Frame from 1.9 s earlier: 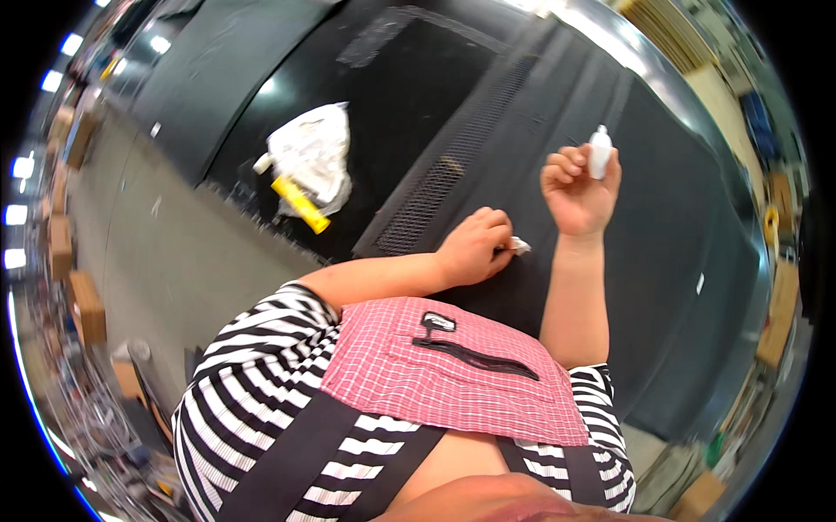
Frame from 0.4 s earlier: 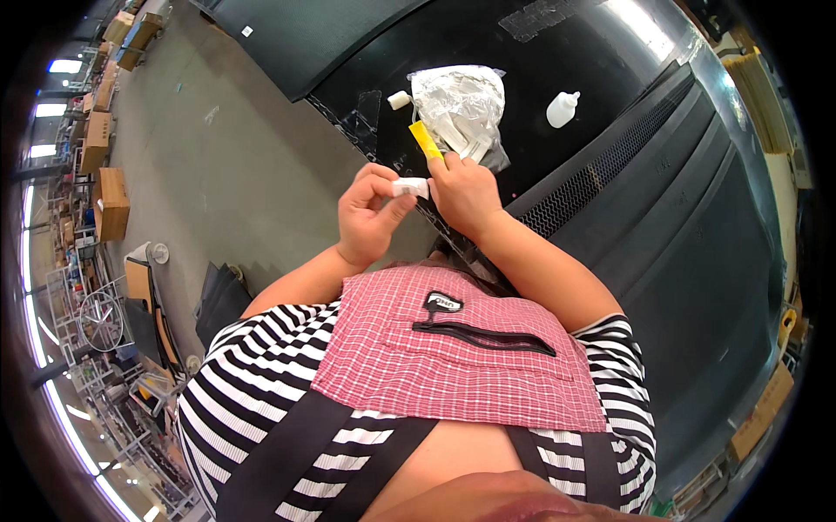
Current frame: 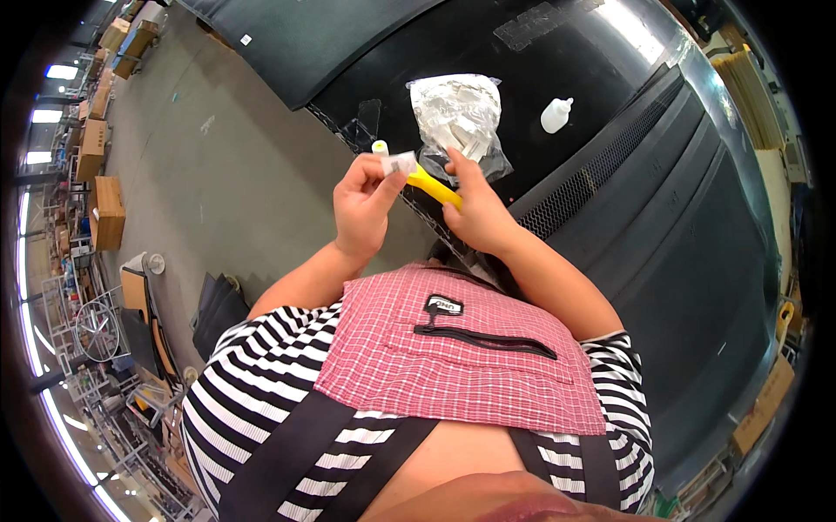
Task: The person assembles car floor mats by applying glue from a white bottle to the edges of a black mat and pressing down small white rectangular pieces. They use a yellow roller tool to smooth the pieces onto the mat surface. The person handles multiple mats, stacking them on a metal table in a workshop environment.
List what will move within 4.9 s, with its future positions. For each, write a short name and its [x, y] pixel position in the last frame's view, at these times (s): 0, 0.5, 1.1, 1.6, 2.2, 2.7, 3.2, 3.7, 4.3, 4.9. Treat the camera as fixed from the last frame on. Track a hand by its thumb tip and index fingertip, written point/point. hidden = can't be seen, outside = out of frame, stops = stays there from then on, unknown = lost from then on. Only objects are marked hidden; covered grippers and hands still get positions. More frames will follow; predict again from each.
yellow-handled roller: [426, 183] [653, 285] [708, 307] stops
small white label: hidden hidden hidden [652, 193] [646, 168] [645, 167] [655, 167] stops
small white label: [398, 164] [600, 199] [643, 218] [616, 225] [614, 229] [614, 228] [616, 226] [641, 236] [643, 237] [650, 239]
left hand: [401, 176]/[395, 179] [597, 211]/[588, 205] [644, 220]/[636, 221] [610, 230]/[606, 218] [608, 237]/[604, 223] [608, 236]/[604, 221] [610, 233]/[605, 219] [639, 243]/[633, 235] [637, 244]/[633, 238] [646, 232]/[643, 226]
right hand: [456, 198]/[453, 149] [625, 306]/[644, 290] [638, 240]/[642, 233] [661, 190]/[660, 179] [654, 165]/[658, 155] [651, 164]/[657, 154] [673, 171]/[672, 169] [656, 249]/[661, 237] [650, 242]/[652, 245] [654, 243]/[655, 238]

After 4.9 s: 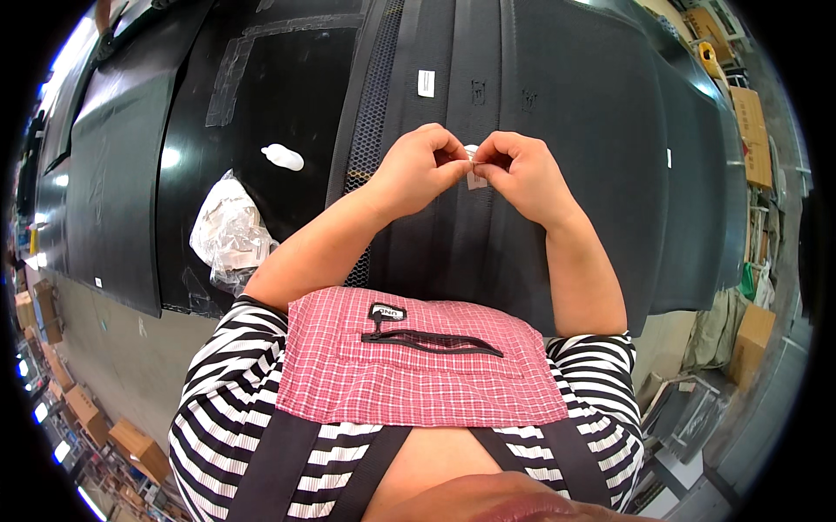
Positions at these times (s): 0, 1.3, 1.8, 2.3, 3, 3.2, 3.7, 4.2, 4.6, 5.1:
small white label: [474, 167] [476, 181] [475, 181] [475, 159] [501, 176] [511, 197] [544, 235] [531, 142] [524, 106] [523, 102]
left hand: [463, 165]/[457, 160] [458, 193]/[461, 188] [456, 193]/[460, 188] [454, 178]/[465, 171] [505, 177]/[496, 146] [517, 185]/[503, 139] [546, 219]/[552, 124] [520, 189]/[525, 151] [520, 202]/[528, 183] [520, 203]/[528, 183]
right hand: [480, 169]/[480, 161] [480, 90]/[491, 92] [484, 82]/[494, 82] [526, 124]/[522, 121] [511, 176]/[521, 177] [515, 185]/[522, 186] [551, 211]/[544, 202] [535, 129]/[537, 129] [527, 95]/[531, 96] [524, 91]/[528, 91]

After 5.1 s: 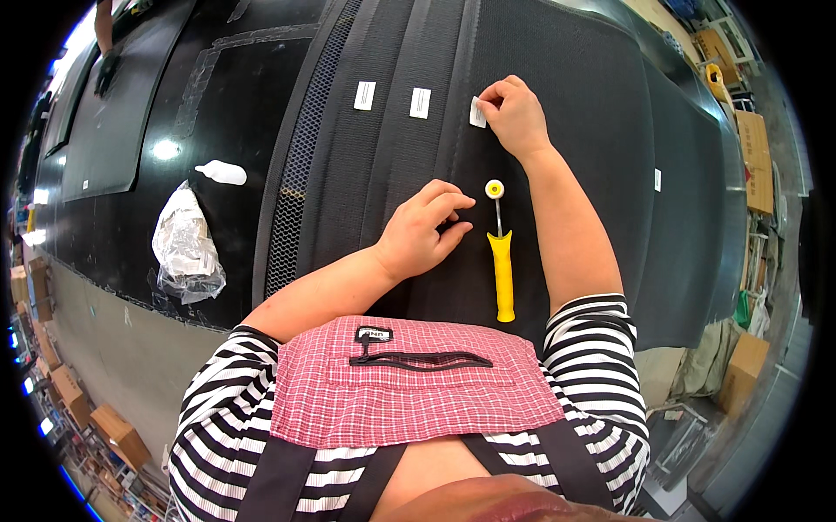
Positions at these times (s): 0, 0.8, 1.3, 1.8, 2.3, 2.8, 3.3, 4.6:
yellow-handled roller: [500, 253] [500, 248] [507, 184] [488, 171] [497, 172] [489, 151] [506, 142] [504, 142]
left hand: [461, 228]/[470, 206] [466, 222]/[470, 209] [449, 276]/[466, 250] stops
right hand: [483, 101]/[488, 101] [499, 276]/[522, 245] [502, 212]/[526, 173] [487, 199]/[501, 159] [497, 202]/[512, 158] [489, 176]/[502, 139] [507, 167]/[520, 131] [501, 169]/[516, 133]

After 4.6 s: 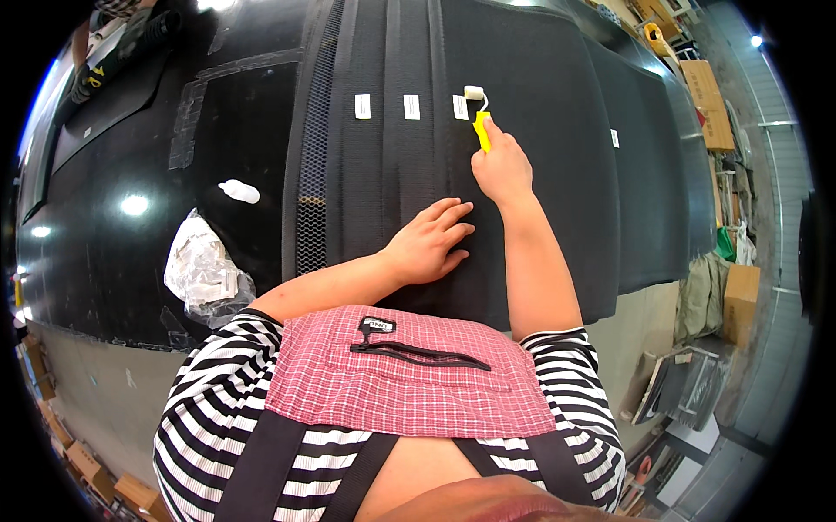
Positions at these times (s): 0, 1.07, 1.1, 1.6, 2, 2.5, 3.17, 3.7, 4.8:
yellow-handled roller: [483, 129] [498, 146] [498, 146] [478, 140] [495, 116] [479, 136] [476, 153] [430, 146] [426, 149]
right hand: [485, 152]/[490, 120] [500, 169]/[505, 140] [500, 168]/[505, 139] [483, 161]/[482, 132] [499, 139]/[498, 109] [484, 155]/[484, 129] [482, 177]/[482, 144] [436, 172]/[439, 141] [431, 173]/[434, 140]

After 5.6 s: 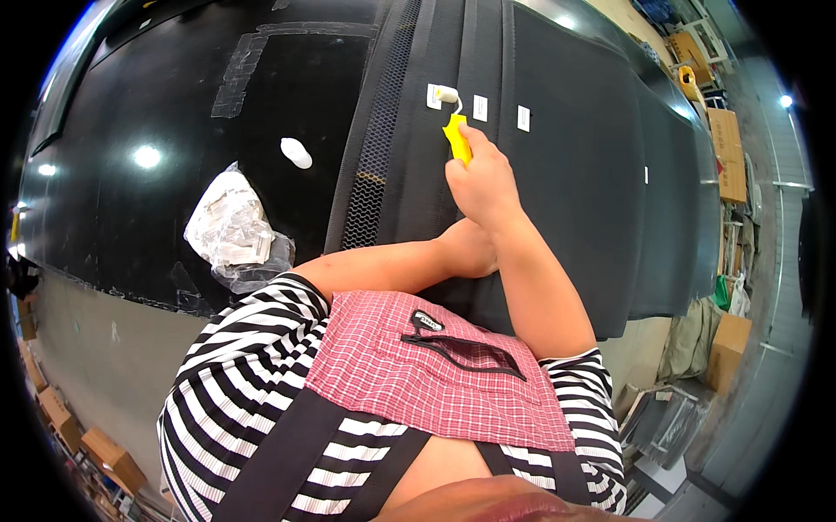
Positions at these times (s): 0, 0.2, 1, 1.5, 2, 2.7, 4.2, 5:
yellow-handled roller: [457, 134] [443, 133] [440, 139] [449, 146] [440, 141] [457, 131] [579, 242] [420, 278]
left hand: [512, 258]/[525, 231] [513, 258]/[525, 230] [512, 262]/[524, 235] [514, 260]/[524, 230] [513, 261]/[529, 229] [509, 255]/[518, 243] [499, 261]/[512, 249] [349, 288]/[348, 274]
right hand: [460, 160]/[467, 129] [444, 158]/[453, 127] [442, 162]/[449, 133] [451, 168]/[458, 136] [440, 170]/[448, 135] [458, 150]/[465, 123] [566, 260]/[578, 227] [416, 302]/[415, 290]

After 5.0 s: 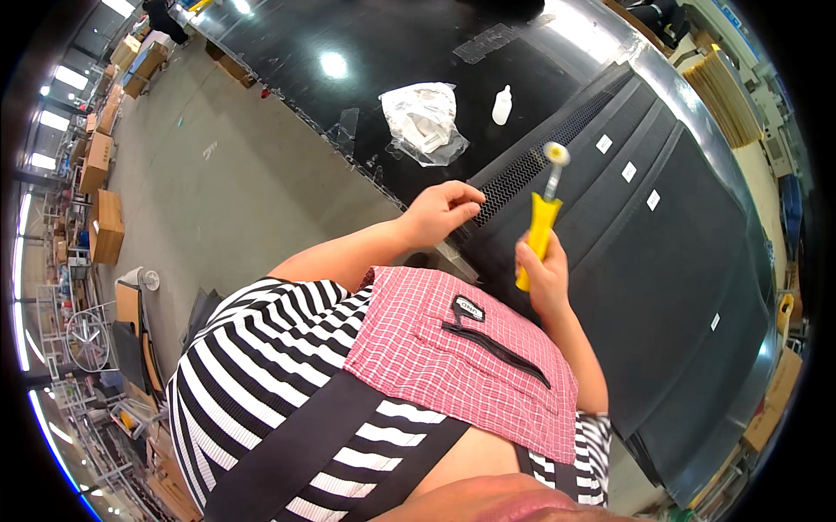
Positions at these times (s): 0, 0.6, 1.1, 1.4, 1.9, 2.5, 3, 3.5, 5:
yellow-handled roller: [542, 218] [461, 135] [465, 129] [465, 129] [465, 129] [465, 129] hidden hidden hidden
small white label: [604, 144] [604, 144] [604, 144] [604, 144] [606, 144] [606, 144] [637, 145] [756, 228] [719, 333]
small white label: [628, 171] [628, 171] [628, 171] [628, 171] [631, 173] [634, 171] [657, 182] [763, 273] [727, 353]
small white label: [653, 200] [653, 200] [653, 200] [653, 200] [653, 198] [651, 198] [664, 204] [760, 285] [732, 372]
stack of black car floor mats: [617, 239] [617, 239] [617, 239] [626, 244] [628, 241] [629, 236] [657, 271] [727, 360] [698, 383]
left hand: [476, 207]/[481, 201] [392, 139]/[392, 124] [508, 192]/[508, 151] [529, 145]/[520, 160] [529, 130]/[535, 160] [521, 123]/[534, 159] [545, 156]/[560, 154] [669, 265]/[682, 229] [550, 387]/[552, 359]
right hand: [519, 247]/[522, 241] [448, 153]/[468, 152] [654, 359]/[663, 364] [665, 379]/[666, 386] [690, 346]/[670, 347] [682, 347]/[673, 344] [704, 350]/[704, 348] [739, 445]/[743, 435] [699, 411]/[708, 402]

